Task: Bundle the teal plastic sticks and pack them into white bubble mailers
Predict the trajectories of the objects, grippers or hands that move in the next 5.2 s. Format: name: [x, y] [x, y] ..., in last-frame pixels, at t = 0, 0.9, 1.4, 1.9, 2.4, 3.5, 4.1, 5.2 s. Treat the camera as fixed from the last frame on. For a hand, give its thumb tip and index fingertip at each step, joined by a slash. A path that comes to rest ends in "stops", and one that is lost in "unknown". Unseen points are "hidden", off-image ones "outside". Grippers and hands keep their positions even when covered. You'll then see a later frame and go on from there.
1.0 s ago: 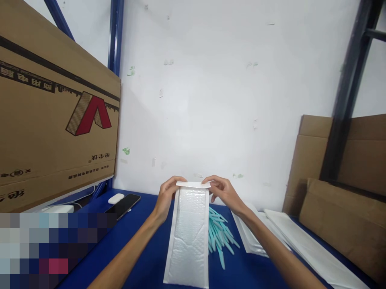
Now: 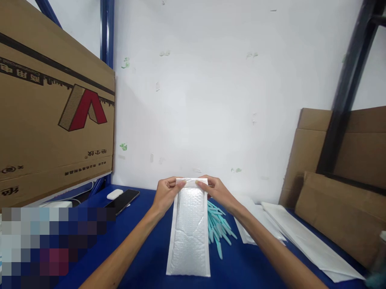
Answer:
white bubble mailer: [190, 227] [264, 197] [303, 219] [275, 213] [256, 212] stops
left hand: [188, 182]/[189, 181] [180, 177]/[185, 180] [184, 181]/[186, 185] [187, 187]/[188, 188] [189, 210]/[197, 203] [183, 210]/[190, 198] [185, 210]/[192, 206] [193, 190]/[195, 184]
right hand: [198, 183]/[196, 185] [254, 166]/[251, 172] [284, 191]/[286, 193] [260, 185]/[261, 188] [265, 186]/[265, 187] [205, 212]/[209, 207] [204, 208]/[204, 203] [195, 213]/[191, 218]

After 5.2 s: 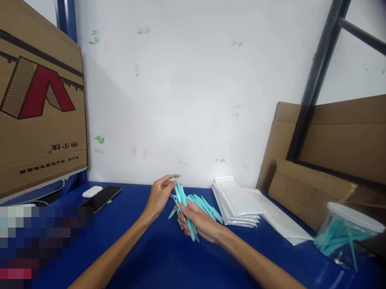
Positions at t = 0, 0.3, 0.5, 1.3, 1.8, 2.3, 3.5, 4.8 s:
bundle of teal plastic sticks: [186, 209] [188, 208] [189, 208] [189, 204] [190, 204] [187, 198] [173, 200] [155, 190]
left hand: [178, 181]/[180, 176] [180, 184]/[180, 174] [183, 187]/[182, 174] [188, 191]/[180, 184] [190, 195]/[179, 190] [181, 188]/[173, 185] [181, 188]/[180, 193] [159, 180]/[159, 184]
right hand: [180, 204]/[176, 209] [183, 201]/[179, 206] [183, 200]/[181, 206] [188, 196]/[185, 203] [191, 195]/[189, 204] [196, 192]/[193, 198] [194, 191]/[192, 202] [177, 198]/[175, 201]

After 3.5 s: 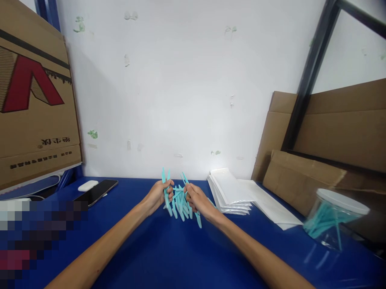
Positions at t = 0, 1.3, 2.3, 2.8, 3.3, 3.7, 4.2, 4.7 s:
bundle of teal plastic sticks: [166, 191] [149, 183] [154, 184] [156, 194] [160, 201] [161, 202] [162, 205] [165, 204]
left hand: [174, 179]/[173, 184] [153, 173]/[153, 177] [163, 171]/[162, 182] [166, 186]/[165, 193] [166, 201]/[163, 202] [168, 201]/[164, 201] [171, 205]/[166, 203] [169, 208]/[165, 205]
right hand: [186, 181]/[185, 192] [171, 190]/[170, 192] [154, 183]/[165, 181] [178, 200]/[180, 199] [176, 203]/[177, 194] [171, 209]/[171, 208] [178, 206]/[176, 209] [178, 202]/[176, 204]

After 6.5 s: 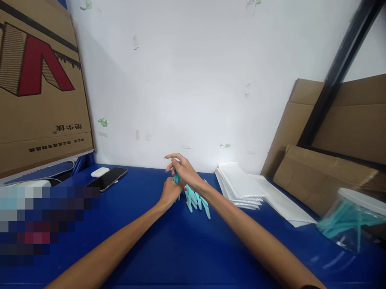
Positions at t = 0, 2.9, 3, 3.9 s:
left hand: [185, 181]/[184, 185] [185, 178]/[176, 181] stops
right hand: [171, 159]/[165, 159] [263, 185]/[272, 183] [266, 183]/[272, 177] [270, 186]/[273, 183]

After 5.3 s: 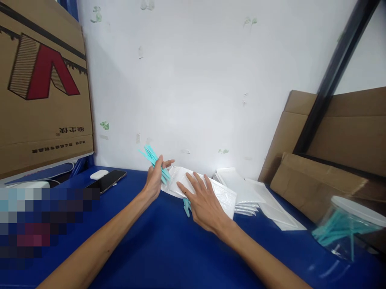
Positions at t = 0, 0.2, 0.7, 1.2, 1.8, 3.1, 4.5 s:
bundle of teal plastic sticks: [156, 164] [157, 165] [155, 164] [177, 186] [207, 185] [214, 187] [214, 186]
white bubble mailer: [200, 192] [200, 192] [196, 194] [155, 246] [155, 249] [163, 246] [163, 246]
left hand: [164, 156]/[164, 168] [167, 157]/[165, 169] [166, 157]/[160, 167] [190, 187]/[180, 192] [193, 190]/[193, 202] [201, 195]/[204, 194] [203, 193]/[205, 191]
right hand: [195, 202]/[178, 183] [195, 202]/[179, 183] [181, 213]/[169, 195] [190, 172]/[180, 180] [217, 163]/[215, 175] [222, 166]/[219, 176] [226, 165]/[219, 180]

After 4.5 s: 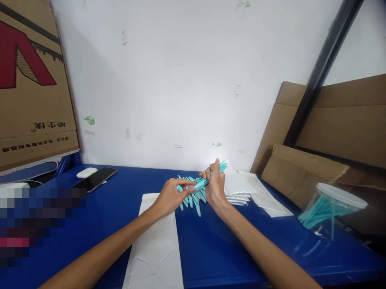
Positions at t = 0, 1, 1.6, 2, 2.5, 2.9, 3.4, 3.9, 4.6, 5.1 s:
bundle of teal plastic sticks: [207, 179] [203, 183] [203, 184] [201, 185] [203, 184] [202, 184] [203, 184] [207, 182] [219, 168] [215, 166]
white bubble mailer: [156, 242] [156, 242] [155, 242] [131, 242] [134, 237] [128, 238] [132, 223] [142, 209] [172, 205] [173, 205]
left hand: [196, 187]/[198, 185] [198, 193]/[190, 191] [157, 206]/[158, 199] [151, 197]/[156, 195] [168, 210]/[155, 186] [164, 205]/[155, 190] [158, 210]/[156, 180] [175, 183]/[165, 168] [193, 203]/[204, 173] [195, 196]/[197, 164]
right hand: [218, 158]/[212, 173] [214, 162]/[211, 175] [212, 163]/[209, 173] [210, 163]/[206, 175] [212, 163]/[207, 174] [211, 163]/[206, 174] [211, 162]/[208, 174] [214, 158]/[211, 170] [233, 147]/[226, 160] [224, 148]/[212, 162]

